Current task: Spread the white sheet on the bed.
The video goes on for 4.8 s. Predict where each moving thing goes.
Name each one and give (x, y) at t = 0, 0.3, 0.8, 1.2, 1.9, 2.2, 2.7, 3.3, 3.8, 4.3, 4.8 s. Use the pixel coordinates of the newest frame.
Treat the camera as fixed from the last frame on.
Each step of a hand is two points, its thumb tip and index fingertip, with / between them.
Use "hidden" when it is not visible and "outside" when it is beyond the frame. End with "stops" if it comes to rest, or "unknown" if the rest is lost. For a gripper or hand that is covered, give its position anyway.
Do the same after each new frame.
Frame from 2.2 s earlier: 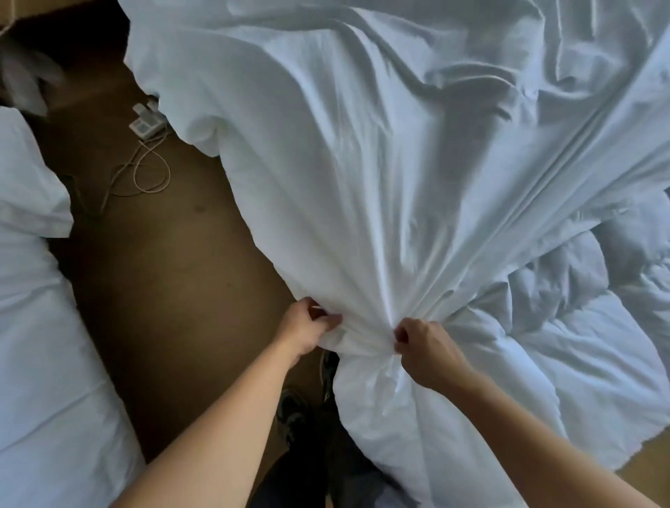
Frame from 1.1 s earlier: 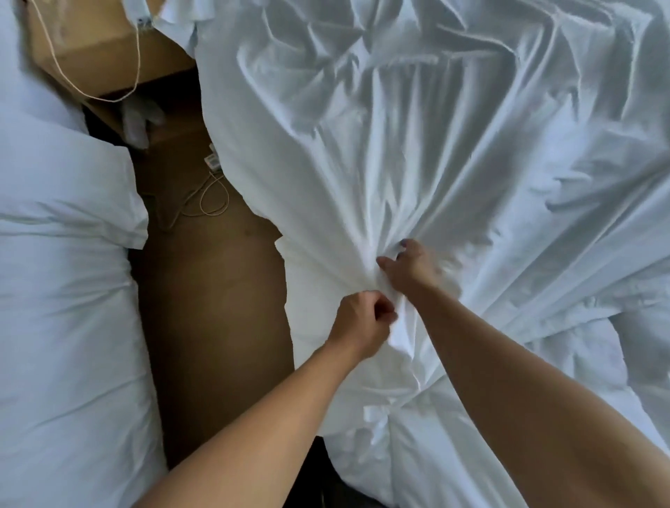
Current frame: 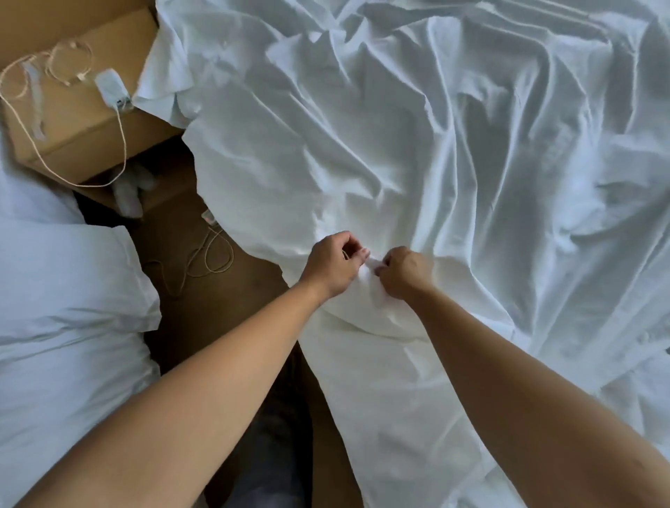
white sheet: (440, 199) (412, 189) (452, 183) (444, 148) (376, 85) (364, 113) (357, 84) (337, 73) (311, 64) (317, 67) (299, 78)
left hand: (364, 248)/(357, 253) (365, 253)/(347, 216) (324, 178)/(321, 172) (326, 132)/(304, 152) (271, 68)/(271, 64) (294, 85)/(286, 64) (283, 22)/(282, 5) (278, 13)/(267, 10) (223, 92)/(218, 93) (263, 151)/(265, 154) (219, 111)/(211, 127)
right hand: (381, 266)/(388, 268) (377, 248)/(376, 243) (390, 255)/(426, 256) (323, 254)/(355, 255) (311, 118)/(315, 140) (293, 153)/(318, 167) (281, 90)/(309, 108) (257, 97)/(269, 109) (266, 111)/(269, 104) (283, 130)/(287, 130) (250, 149)/(247, 142)

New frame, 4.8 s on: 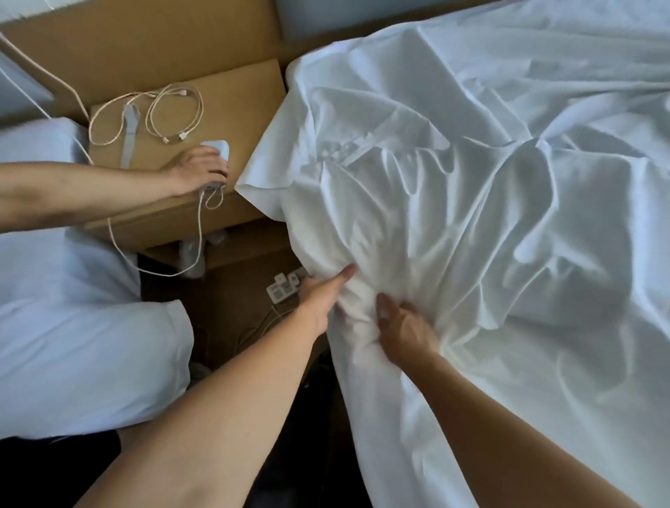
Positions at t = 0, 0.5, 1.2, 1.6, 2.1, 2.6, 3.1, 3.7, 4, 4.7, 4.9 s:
white sheet: (492, 251) (505, 244) (544, 180) outside outside outside outside outside outside outside outside
left hand: (358, 264)/(335, 270) (335, 230)/(327, 228) (397, 194)/(401, 185) (512, 218)/(465, 230) outside/(601, 58) outside outside (585, 109)/(580, 113) (595, 284)/(569, 292) (501, 97)/(499, 61) (545, 80)/(521, 66)
right hand: (383, 319)/(378, 299) (374, 274)/(383, 254) (400, 200)/(389, 204) (620, 207)/(647, 183) outside/(639, 110) outside (658, 35)/(537, 160) (658, 41)/(561, 99) (651, 33)/(600, 116) (585, 67)/(552, 128) (631, 106)/(630, 149)

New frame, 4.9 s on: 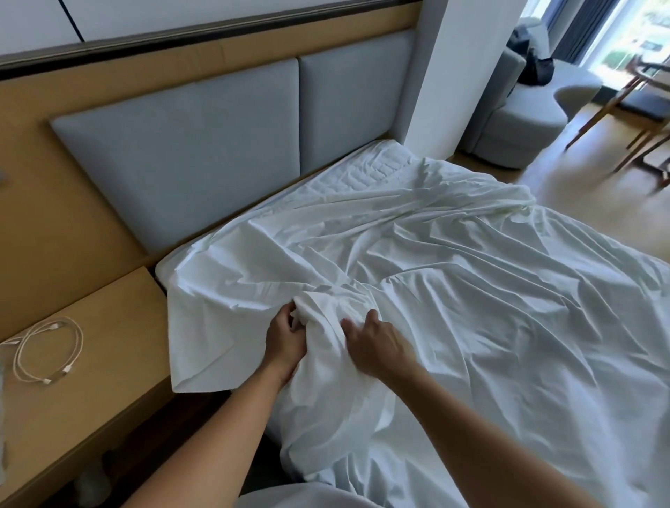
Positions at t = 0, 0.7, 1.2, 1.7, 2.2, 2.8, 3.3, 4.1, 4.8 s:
white sheet: (445, 304) (423, 307) (403, 296) (400, 293) (408, 290) (422, 289) (432, 291) (423, 284) (375, 287)
left hand: (317, 317)/(308, 304) (322, 344)/(320, 347) (301, 408)/(288, 420) (318, 350)/(318, 342) (284, 337)/(267, 312) (317, 363)/(326, 338) (316, 358)/(320, 337) (341, 370)/(347, 396) (268, 366)/(278, 360)
right hand: (347, 322)/(359, 326) (337, 342)/(341, 364) (329, 310)/(328, 326) (337, 328)/(324, 347) (393, 331)/(408, 365) (310, 337)/(346, 354) (338, 340)/(352, 339) (360, 280)/(356, 291) (365, 338)/(358, 340)

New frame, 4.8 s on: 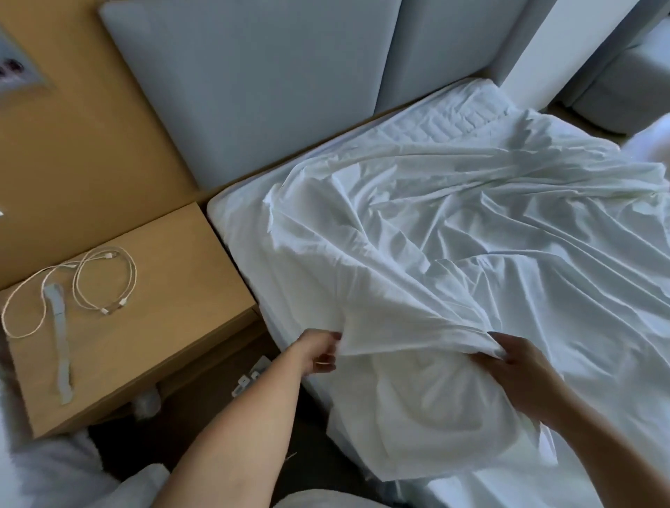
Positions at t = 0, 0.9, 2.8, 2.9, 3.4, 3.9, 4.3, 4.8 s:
white sheet: (487, 288) (466, 298) (591, 315) (584, 314) (574, 311) (555, 305) (572, 311) (556, 305)
left hand: (334, 346)/(342, 340) (301, 277)/(305, 271) (384, 330)/(403, 321) (409, 328)/(420, 313) (394, 330)/(379, 349) (421, 403)/(424, 416) (416, 338)/(393, 340) (441, 505)/(428, 495)
right hand: (474, 355)/(467, 358) (383, 353)/(394, 362) (445, 328)/(441, 364) (455, 309)/(457, 329) (412, 305)/(401, 312) (432, 298)/(425, 298) (433, 317)/(425, 309) (449, 287)/(443, 299)

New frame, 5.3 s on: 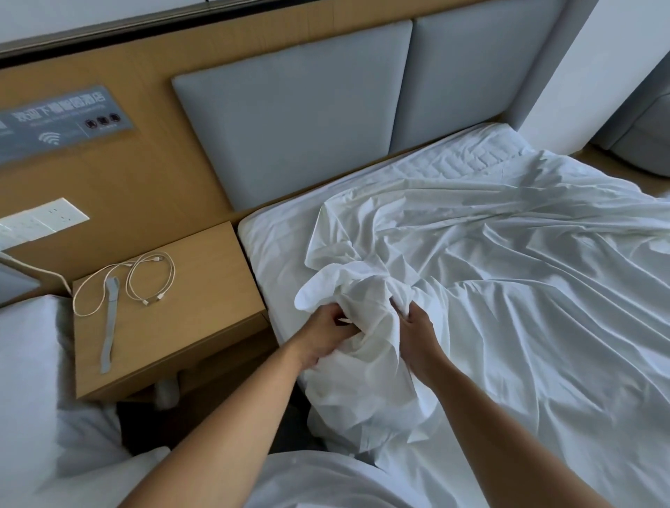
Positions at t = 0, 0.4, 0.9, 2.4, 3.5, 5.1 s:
white sheet: (492, 314) (500, 316) (509, 319) (494, 320) (507, 317) (492, 316)
left hand: (369, 329)/(370, 318) (335, 312)/(340, 308) (345, 304)/(348, 294) (373, 321)/(378, 312) (326, 326)/(331, 325) (359, 329)/(363, 330)
right hand: (385, 298)/(377, 305) (400, 314)/(408, 338) (394, 400)/(419, 427) (393, 306)/(381, 314) (369, 304)/(386, 329) (379, 310)/(367, 326)

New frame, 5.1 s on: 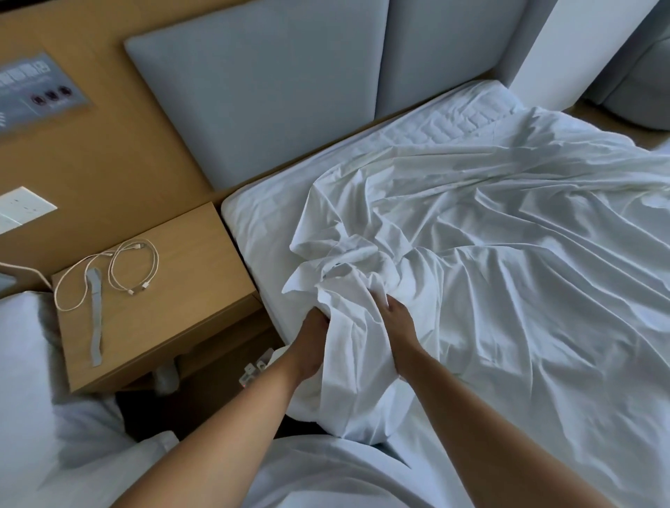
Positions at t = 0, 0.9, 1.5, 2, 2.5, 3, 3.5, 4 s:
white sheet: (487, 283) (501, 281) (501, 278) (491, 273) (485, 278) (507, 284) (500, 285) (501, 284)
left hand: (350, 305)/(354, 306) (350, 297)/(356, 298) (345, 288)/(353, 283) (338, 286)/(337, 288) (317, 317)/(324, 316) (354, 290)/(350, 278) (343, 300)/(347, 290) (334, 288)/(340, 293)
right hand: (369, 285)/(359, 302) (362, 286)/(378, 296) (385, 285)/(385, 309) (364, 304)/(352, 307) (363, 283)/(358, 281) (372, 283)/(366, 299) (410, 318)/(417, 312) (351, 323)/(363, 341)

